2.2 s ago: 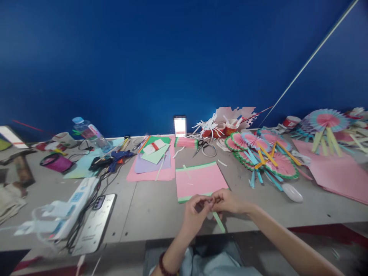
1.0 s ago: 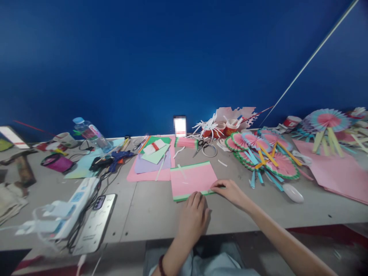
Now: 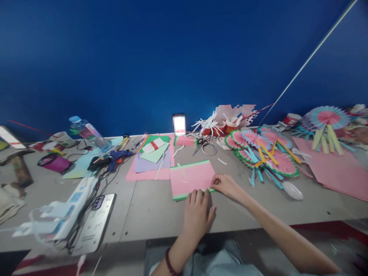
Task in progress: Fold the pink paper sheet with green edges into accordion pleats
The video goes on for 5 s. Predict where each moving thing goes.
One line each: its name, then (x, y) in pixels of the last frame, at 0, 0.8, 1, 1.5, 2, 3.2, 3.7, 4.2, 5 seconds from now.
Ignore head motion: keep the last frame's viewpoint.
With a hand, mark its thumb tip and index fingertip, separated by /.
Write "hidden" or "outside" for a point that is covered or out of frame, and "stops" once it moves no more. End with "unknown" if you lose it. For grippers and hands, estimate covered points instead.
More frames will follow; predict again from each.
short light green paper strip: (209, 190) (214, 188) (214, 189) (217, 188) (221, 186) hidden (227, 180) (217, 183) (211, 178)
left hand: (211, 205)/(208, 190) (211, 205)/(208, 190) (211, 204)/(209, 190) (211, 191)/(212, 190) (218, 197)/(218, 193) (220, 198)/(221, 191) (214, 193)/(219, 191) (213, 188)/(219, 187) (210, 179)/(211, 177)
right hand: (211, 186)/(212, 187) (221, 185)/(222, 186) (221, 185)/(222, 186) (222, 186)/(223, 187) (223, 186)/(222, 187) (224, 186)/(224, 189) (227, 178)/(226, 180) (219, 182)/(216, 183) (215, 172)/(213, 175)

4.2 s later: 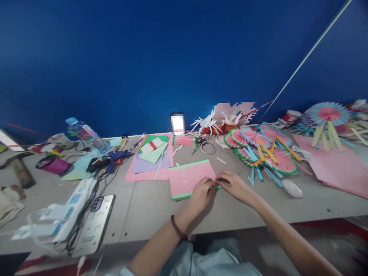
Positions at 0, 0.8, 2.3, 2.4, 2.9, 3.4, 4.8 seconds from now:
short light green paper strip: (216, 182) (210, 177) (196, 159) (193, 159) (189, 160) (193, 161) (188, 160)
roll of white double-sided tape: (209, 148) (209, 148) (208, 148) (208, 148) (206, 142) (195, 161) (194, 156)
left hand: (212, 187)/(218, 186) (209, 178)/(211, 176) (199, 159)/(196, 157) (196, 159)/(194, 157) (191, 158)/(189, 163) (197, 169)/(198, 168) (192, 170)/(193, 173)
right hand: (219, 181)/(215, 182) (214, 172)/(212, 175) (212, 153)/(209, 153) (211, 153)/(210, 154) (207, 146)/(208, 147) (198, 163)/(194, 160) (196, 166)/(195, 165)

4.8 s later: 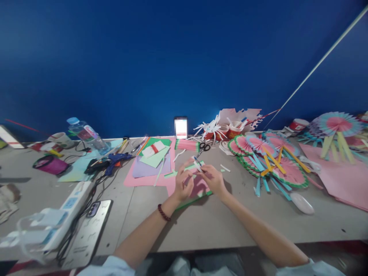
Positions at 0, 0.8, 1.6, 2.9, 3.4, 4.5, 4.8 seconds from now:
short light green paper strip: (190, 167) (191, 167) (190, 167) (195, 171) stops
roll of white double-sided tape: (197, 163) (196, 163) (198, 169) (205, 170) stops
left hand: (195, 177)/(196, 181) (188, 169)/(188, 173) (187, 168)/(191, 170) (196, 167)/(197, 170) (198, 169)/(198, 171) stops

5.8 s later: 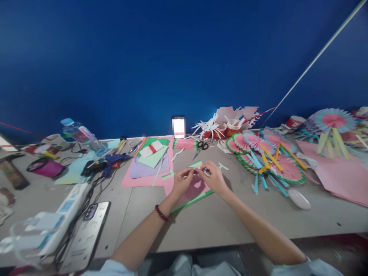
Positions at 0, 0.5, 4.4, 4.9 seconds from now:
right hand: (198, 169)/(200, 174) (198, 169)/(200, 173) (199, 171)/(196, 167) (198, 171)/(197, 167)

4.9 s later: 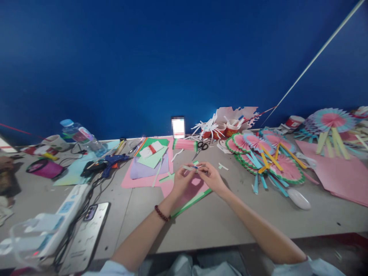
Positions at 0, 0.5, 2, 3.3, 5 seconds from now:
roll of white double-sided tape: (203, 170) (204, 170) (203, 158) (210, 151) (210, 151)
right hand: (197, 171)/(197, 167) (197, 172)/(198, 166) (208, 159)/(205, 158) (196, 167)/(196, 171) (198, 170)/(195, 172)

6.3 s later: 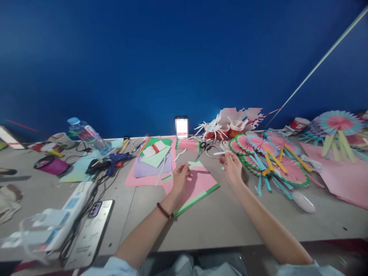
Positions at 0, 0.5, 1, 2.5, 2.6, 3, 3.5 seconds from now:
short light green paper strip: (194, 164) (197, 165) (197, 165) (208, 180) (209, 184) (208, 189) (209, 190)
white tape backing strip: (219, 153) (214, 128) (213, 126) hidden hidden hidden hidden
left hand: (190, 163)/(190, 168) (193, 164)/(192, 170) (193, 165)/(192, 169) (201, 175)/(204, 175) (202, 177)/(204, 178) (202, 183)/(205, 183) unknown
right hand: (225, 151)/(226, 155) (215, 128)/(211, 128) (215, 130)/(210, 130) (208, 179)/(213, 181) (209, 183)/(214, 184) (214, 189)/(215, 189) (213, 187)/(217, 188)

